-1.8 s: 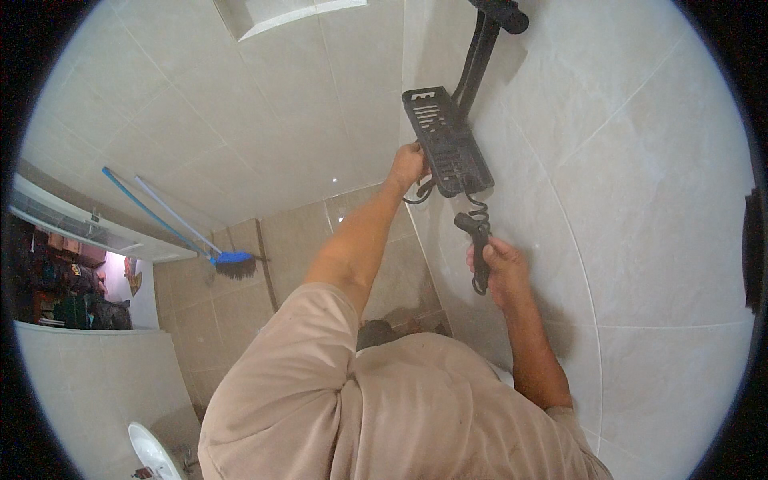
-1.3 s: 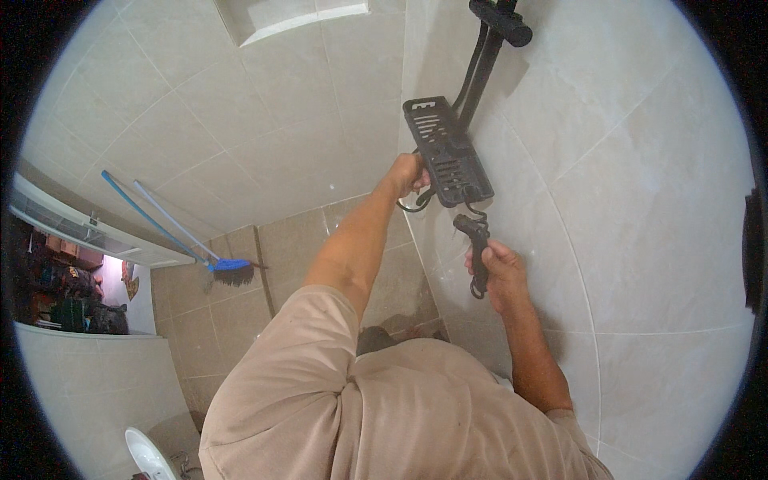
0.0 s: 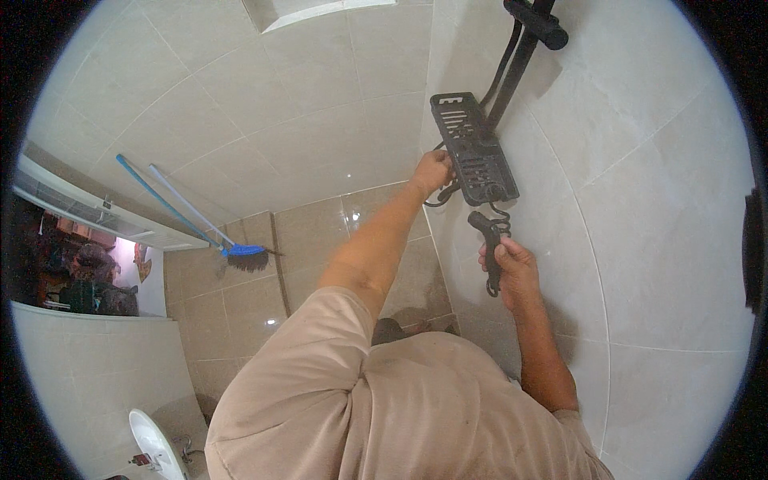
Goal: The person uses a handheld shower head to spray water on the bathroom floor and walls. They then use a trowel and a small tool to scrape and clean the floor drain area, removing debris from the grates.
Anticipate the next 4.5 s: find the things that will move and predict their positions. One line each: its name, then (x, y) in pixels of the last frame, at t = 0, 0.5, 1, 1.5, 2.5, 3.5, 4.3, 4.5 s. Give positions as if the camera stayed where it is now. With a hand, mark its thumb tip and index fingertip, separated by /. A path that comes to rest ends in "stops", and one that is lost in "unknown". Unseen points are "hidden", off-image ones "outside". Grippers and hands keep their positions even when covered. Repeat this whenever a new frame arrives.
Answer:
black handheld sprayer with coiled hose: (491, 248) (489, 243) (491, 244) (497, 248) (497, 246) (500, 239) (485, 225) (486, 226)
left hand: (452, 158)/(455, 165) (452, 157)/(452, 165) (450, 152)/(458, 166) (455, 157)/(455, 151) (451, 152)/(459, 165) (445, 143)/(452, 156) (444, 162)/(442, 164) (440, 155)/(445, 163)
right hand: (498, 244)/(488, 242) (497, 242)/(488, 237) (495, 242)/(488, 234) (501, 244)/(493, 238) (501, 246)/(494, 241) (505, 235)/(496, 231) (489, 236)/(484, 230) (490, 236)/(484, 226)

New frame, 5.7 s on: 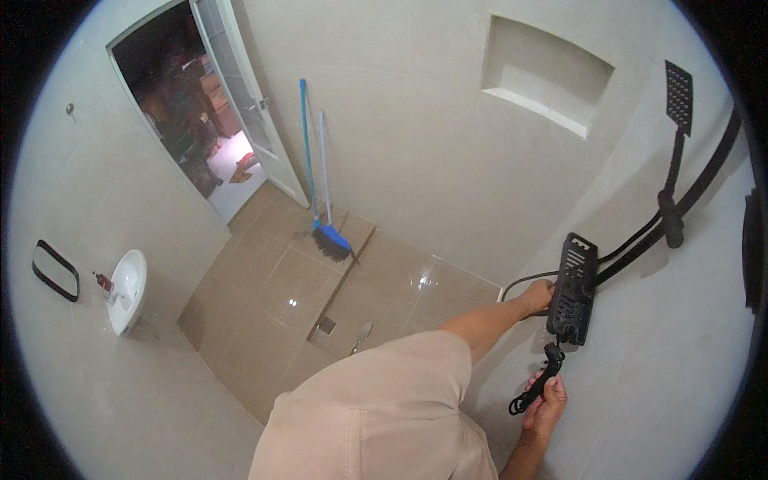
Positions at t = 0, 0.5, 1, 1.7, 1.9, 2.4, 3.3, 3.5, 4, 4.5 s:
black handheld sprayer with coiled hose: (544, 377) (544, 374) (545, 377) (537, 373) (538, 369) (534, 366) (537, 376) (533, 373) (529, 371) (525, 361)
left hand: (555, 291)/(553, 292) (551, 277)/(552, 289) (547, 284)/(546, 288) (545, 284)/(546, 284) (543, 280)/(545, 288) (535, 281)/(534, 288) (537, 289)/(536, 282) (536, 285)/(534, 280) (541, 282)/(538, 287) (385, 328)/(378, 331)
right hand: (552, 375)/(548, 369) (549, 377)/(544, 367) (554, 379)/(546, 371) (540, 373)/(538, 366) (544, 368)/(539, 363) (539, 365)/(536, 359) (542, 377)/(538, 369) (536, 375)/(535, 369) (529, 376)/(530, 368) (518, 370)/(524, 361)

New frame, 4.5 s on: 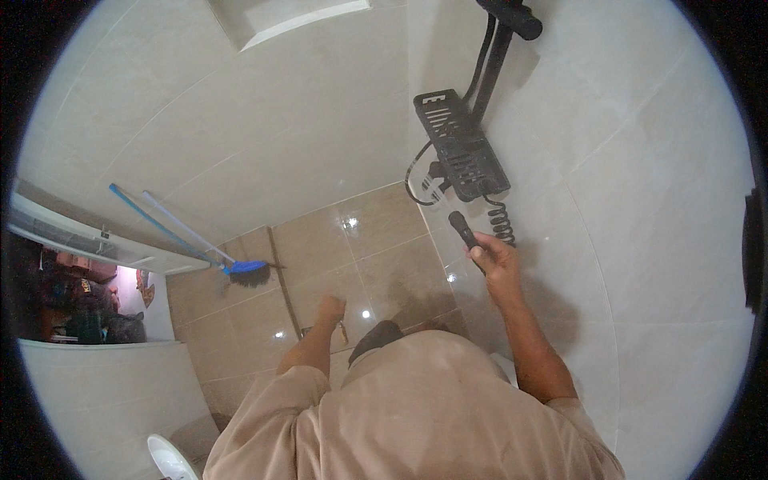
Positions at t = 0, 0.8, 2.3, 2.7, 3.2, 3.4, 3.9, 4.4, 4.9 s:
black handheld sprayer with coiled hose: (470, 239) (432, 252) (430, 236) (421, 228) (505, 216) (536, 184) (519, 147) (501, 160) (498, 164)
left hand: (345, 301)/(343, 308) (296, 351)/(298, 353) (323, 402)/(327, 403) (307, 376)/(311, 378) (299, 354)/(303, 356) (301, 350)/(305, 353) (304, 359)/(309, 362) (307, 360)/(311, 363) (316, 344)/(319, 350)
right hand: (471, 251)/(470, 238) (429, 254)/(427, 246) (429, 234)/(425, 232) (422, 236)/(419, 225) (489, 222)/(498, 209) (520, 188)/(528, 183) (505, 158)/(519, 154) (486, 168)/(507, 167) (489, 187)/(507, 175)

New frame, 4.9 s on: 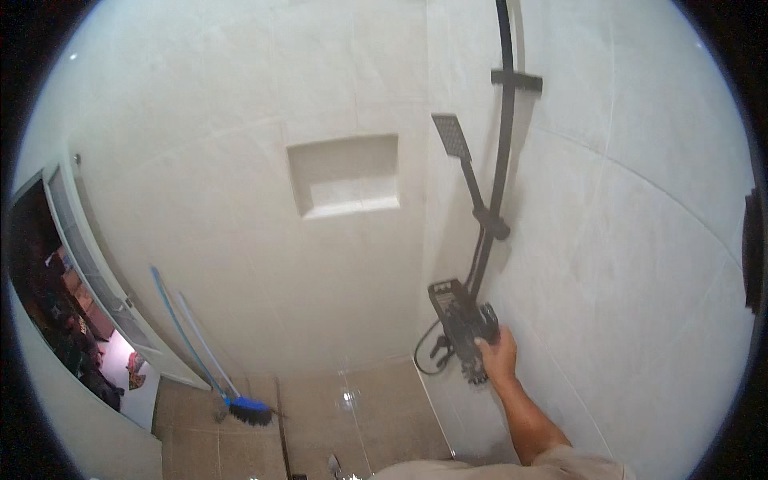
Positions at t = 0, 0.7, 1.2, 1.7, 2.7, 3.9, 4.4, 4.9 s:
left hand: (315, 478)/outside outside outside outside outside outside outside outside
right hand: (482, 343)/(495, 332) (514, 338)/(524, 325) (457, 347)/(457, 342) (393, 454)/(398, 443) (447, 164)/(495, 132) (454, 311)/(455, 306) outside/(428, 477) (439, 435)/(442, 439)

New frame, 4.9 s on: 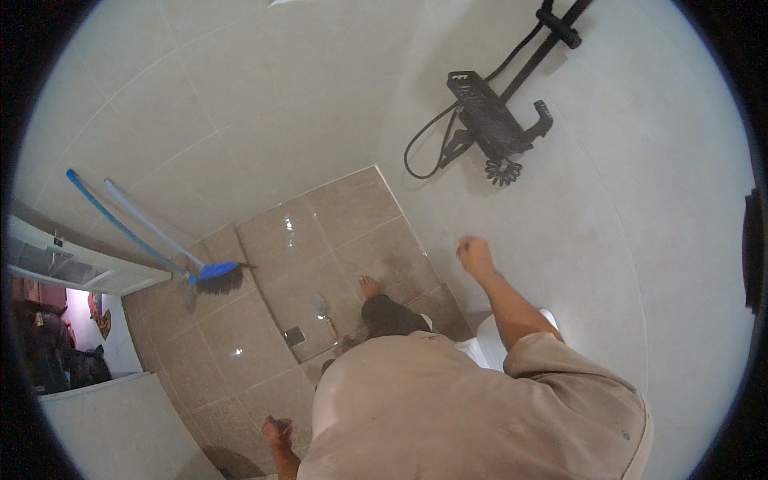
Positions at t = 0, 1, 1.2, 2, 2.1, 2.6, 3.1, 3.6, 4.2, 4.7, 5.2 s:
left hand: (270, 415)/(276, 416) (277, 235)/(276, 242) (290, 194)/(288, 198) (311, 155)/(308, 156) (305, 159)/(302, 161) (307, 155)/(304, 157) (309, 159)/(306, 159) (303, 165)/(304, 161) (310, 153)/(309, 156) (318, 175)/(317, 173) (334, 187)/(342, 190)
right hand: (461, 243)/(461, 247) (466, 121)/(471, 117) (489, 113)/(493, 109) (570, 25)/(586, 27) (567, 37)/(580, 43) (405, 209)/(420, 215) (398, 225)/(412, 232) (397, 238)/(409, 251) (304, 316)/(301, 321) (279, 270)/(278, 277) (253, 238)/(248, 242)

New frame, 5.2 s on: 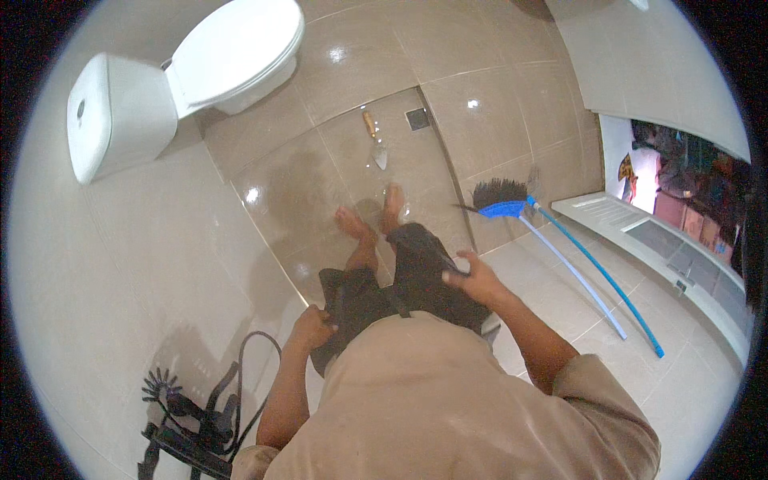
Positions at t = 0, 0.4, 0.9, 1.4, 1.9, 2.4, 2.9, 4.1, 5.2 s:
trowel with wooden handle: (374, 139) (374, 139) (374, 139) (363, 119) (469, 143) (480, 148) stops
left hand: (337, 329)/(328, 321) (337, 301)/(324, 318) (370, 147)/(364, 145) (401, 108)/(402, 106) (416, 135)/(425, 125) (413, 134)/(419, 121) (410, 123)/(413, 100) (410, 121)/(409, 100) (411, 130)/(418, 119)
right hand: (448, 278)/(453, 269) (438, 320)/(434, 302) (410, 161)/(410, 157) (363, 126)/(364, 124) (464, 144)/(468, 135) (473, 148)/(472, 135) (465, 147)/(466, 136) (413, 131)/(418, 136) (416, 145)/(416, 143)

